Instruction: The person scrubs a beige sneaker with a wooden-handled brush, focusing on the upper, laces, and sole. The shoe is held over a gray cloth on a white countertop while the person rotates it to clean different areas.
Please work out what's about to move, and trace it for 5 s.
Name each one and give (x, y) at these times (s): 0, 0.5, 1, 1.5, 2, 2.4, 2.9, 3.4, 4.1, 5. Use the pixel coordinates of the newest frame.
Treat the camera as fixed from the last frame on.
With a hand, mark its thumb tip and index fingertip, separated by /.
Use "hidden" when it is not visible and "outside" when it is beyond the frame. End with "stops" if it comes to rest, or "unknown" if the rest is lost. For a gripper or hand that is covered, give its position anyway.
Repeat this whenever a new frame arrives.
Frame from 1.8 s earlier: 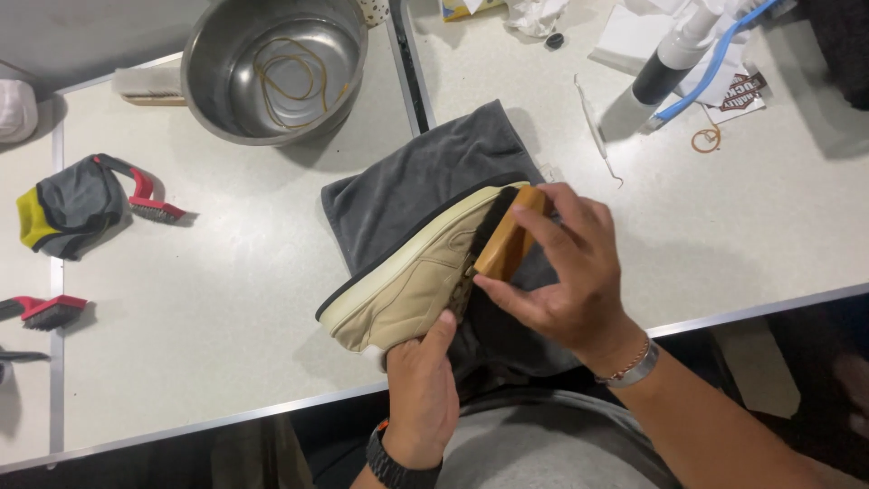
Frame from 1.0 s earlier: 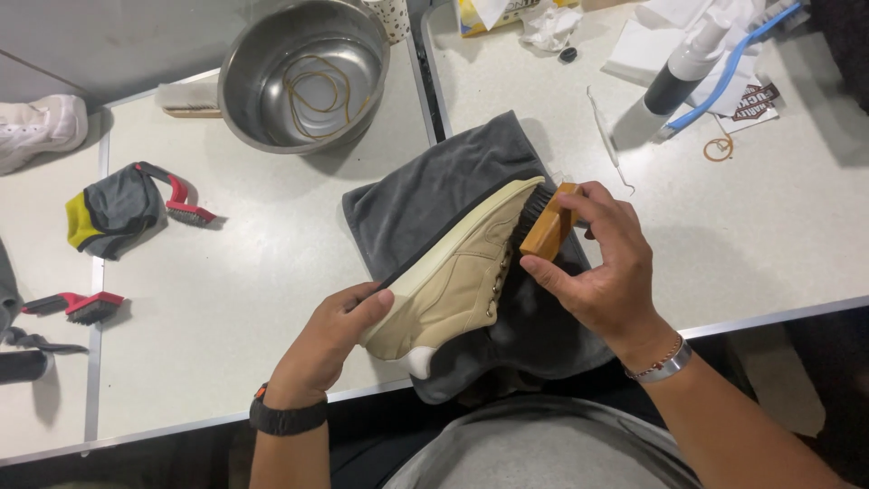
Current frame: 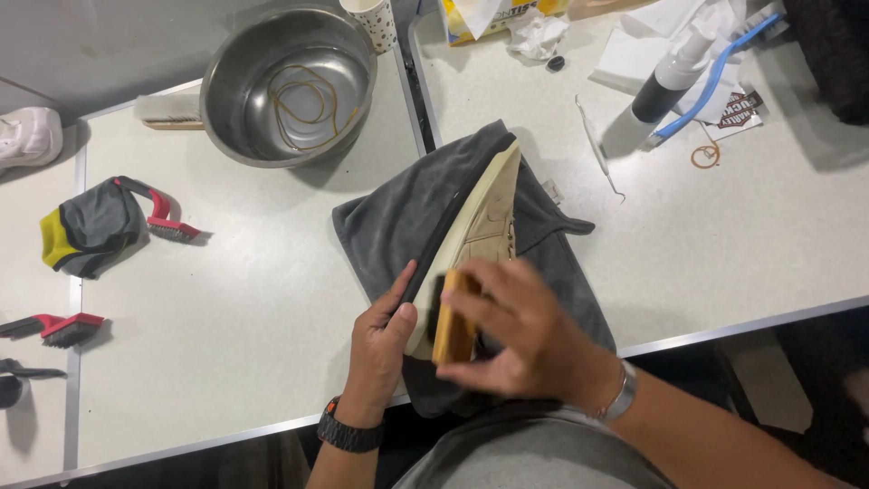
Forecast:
beige sneaker: (468, 244) (468, 248) (456, 240) (453, 266) (462, 264) (451, 247) (458, 239) (469, 246) (447, 244) (462, 217)
wooden brush with black bristles: (454, 318) (438, 355) (455, 280) (484, 216) (506, 176) (467, 256) (448, 309) (443, 344) (472, 252) (434, 307)
right hand: (433, 373)/(444, 300) (422, 415)/(426, 333) (431, 328)/(451, 258) (454, 259)/(483, 188) (476, 213)/(512, 152) (439, 301)/(460, 231) (427, 363)/(437, 288) (424, 398)/(429, 328) (449, 282)/(472, 226) (413, 356)/(423, 287)

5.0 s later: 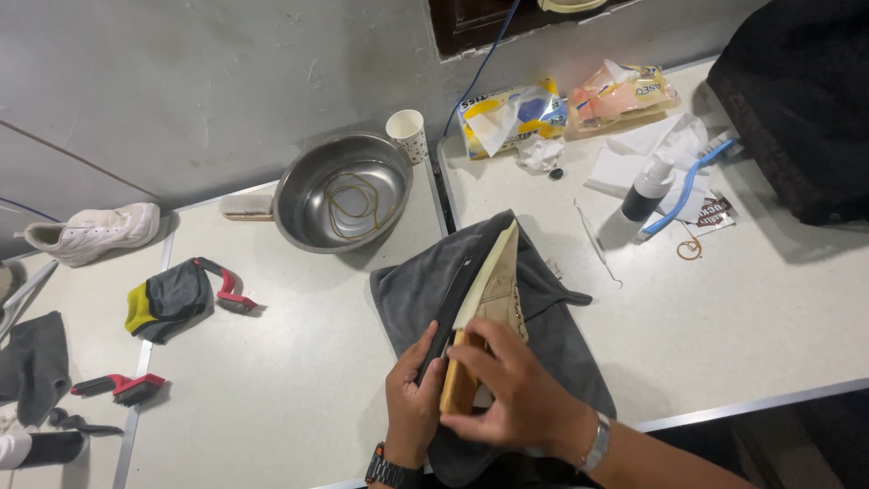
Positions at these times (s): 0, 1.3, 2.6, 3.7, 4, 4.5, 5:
beige sneaker: (482, 299) (466, 297) (462, 316) (480, 314) (473, 320) (468, 312) (481, 312)
wooden brush with black bristles: (459, 374) (468, 338) (488, 296) (462, 472) (523, 268) (487, 335) (459, 433)
right hand: (441, 418)/(451, 355) (453, 382)/(457, 319) (465, 330)/(480, 284) outside/(442, 455) (501, 292)/(527, 249) (467, 372)/(475, 316) outside/(447, 419)

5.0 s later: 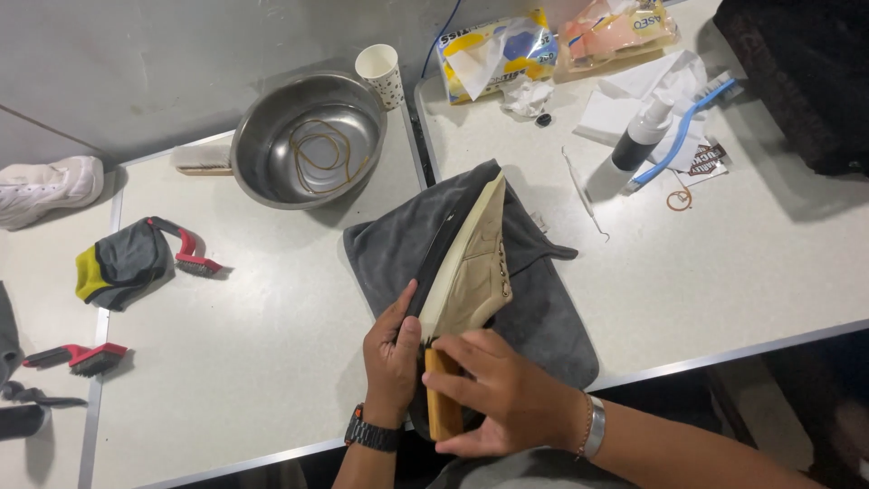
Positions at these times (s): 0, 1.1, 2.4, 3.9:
wooden brush with black bristles: (441, 394) (483, 265) (460, 306) (482, 290)
right hand: (435, 453)/(428, 381) (460, 302)/(478, 248) (434, 350)/(448, 293) (461, 328)/(472, 273)

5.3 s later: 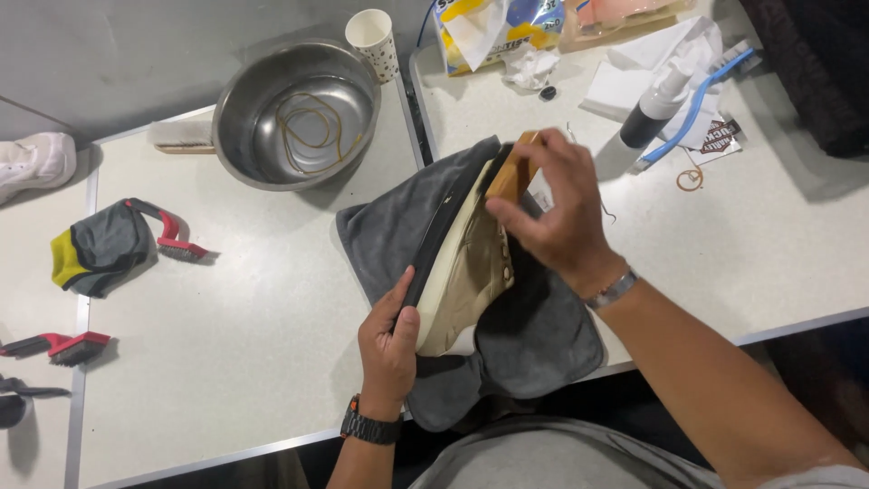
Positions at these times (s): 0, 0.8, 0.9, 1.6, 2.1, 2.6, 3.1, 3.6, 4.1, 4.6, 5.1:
beige sneaker: (459, 261) (455, 262) (458, 262) (447, 279) (456, 309) (445, 272) (451, 272) (452, 271) (466, 246) stops
wooden brush with black bristles: (511, 171) (513, 244) (549, 238) (599, 234) (600, 227) (600, 252) (590, 248) (593, 249) (595, 251) (582, 254) (580, 257)
left hand: (410, 305)/(408, 268) (411, 304)/(410, 270) (411, 305)/(411, 270) (376, 307)/(394, 288) (366, 304)/(426, 336) (346, 279)/(331, 258) (427, 290)/(392, 269) (440, 264)/(416, 256) (452, 222)/(442, 199) (485, 219)/(448, 233) (483, 238)/(439, 223)
right hand: (486, 208)/(513, 149) (516, 272)/(525, 221) (578, 247)/(562, 210) (640, 238)/(608, 209) (646, 228)/(610, 200) (631, 253)/(606, 229) (599, 265)/(598, 226) (613, 257)/(603, 222) (616, 260)/(604, 224) (595, 269)/(590, 231) (584, 276)/(588, 234)

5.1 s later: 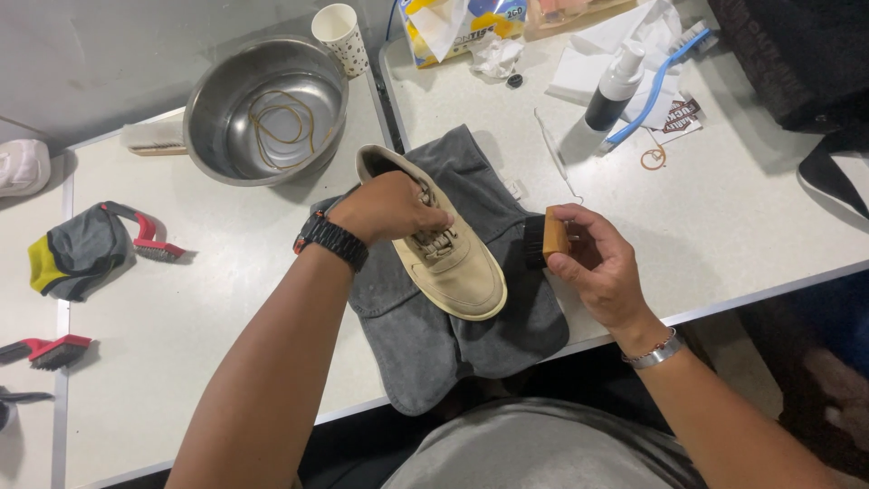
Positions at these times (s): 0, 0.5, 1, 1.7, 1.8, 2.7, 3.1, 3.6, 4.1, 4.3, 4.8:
beige sneaker: (434, 238) (430, 237) (434, 238) (433, 233) (435, 236) (432, 237) (433, 237) (423, 244) (422, 245) (419, 244) (412, 243)
wooden brush with black bristles: (546, 239) (478, 250) (525, 192) (419, 302) (400, 341) (496, 205) (490, 222) (564, 244) (567, 240) (561, 242) (469, 220)
left hand: (453, 226)/(413, 214) (456, 219)/(414, 208) (441, 222)/(401, 208) (452, 220)/(415, 213) (441, 219)/(401, 209) (436, 219)/(400, 210) (452, 219)/(415, 219) (438, 220)/(406, 252) (447, 255)/(395, 231) (451, 253)/(400, 231) (453, 250)/(409, 230)
right hand: (550, 257)/(554, 217) (455, 273)/(482, 224) (492, 218)/(534, 176) (392, 343)/(414, 281) (381, 389)/(391, 319) (466, 227)/(506, 185) (476, 242)/(492, 194) (575, 255)/(576, 216) (582, 258)/(587, 214) (568, 267)/(581, 213) (447, 256)/(482, 183)

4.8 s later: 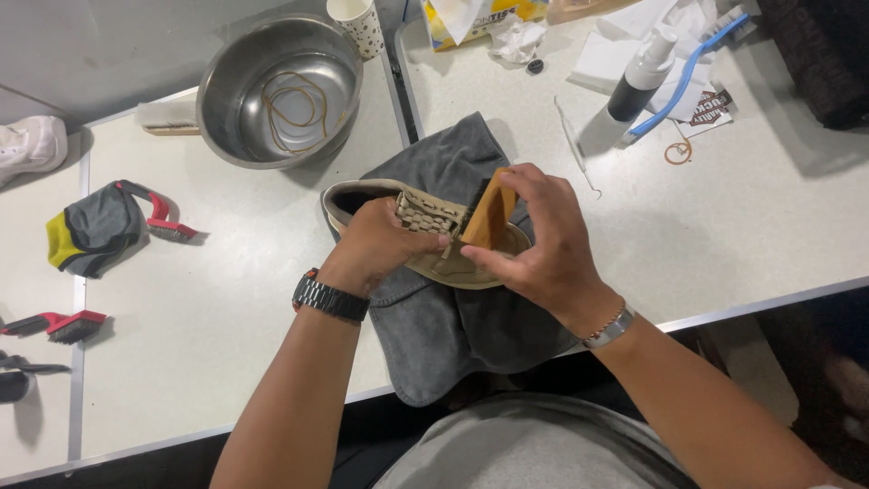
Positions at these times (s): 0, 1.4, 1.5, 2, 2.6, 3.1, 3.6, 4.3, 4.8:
beige sneaker: (426, 234) (426, 230) (425, 230) (422, 232) (426, 230) (430, 232) (429, 232) (456, 239) (455, 238)
wooden brush with black bristles: (486, 212) (442, 315) (468, 242) (455, 272) (479, 224) (463, 342) (650, 262) (595, 250) (475, 294)
left hand: (468, 242)/(423, 220) (456, 239)/(423, 219) (459, 241)/(424, 221) (463, 237)/(429, 227) (472, 237)/(433, 221) (450, 236)/(420, 234) (418, 250)/(395, 224) (463, 255)/(434, 273) (442, 235)/(429, 252)
right hand: (462, 249)/(502, 174) (430, 360)/(436, 288) (444, 285)/(468, 220) (444, 315)/(459, 262) (457, 263)/(489, 202) (462, 393)/(470, 308) (716, 261)/(645, 239) (597, 272)/(616, 224) (445, 345)/(475, 273)

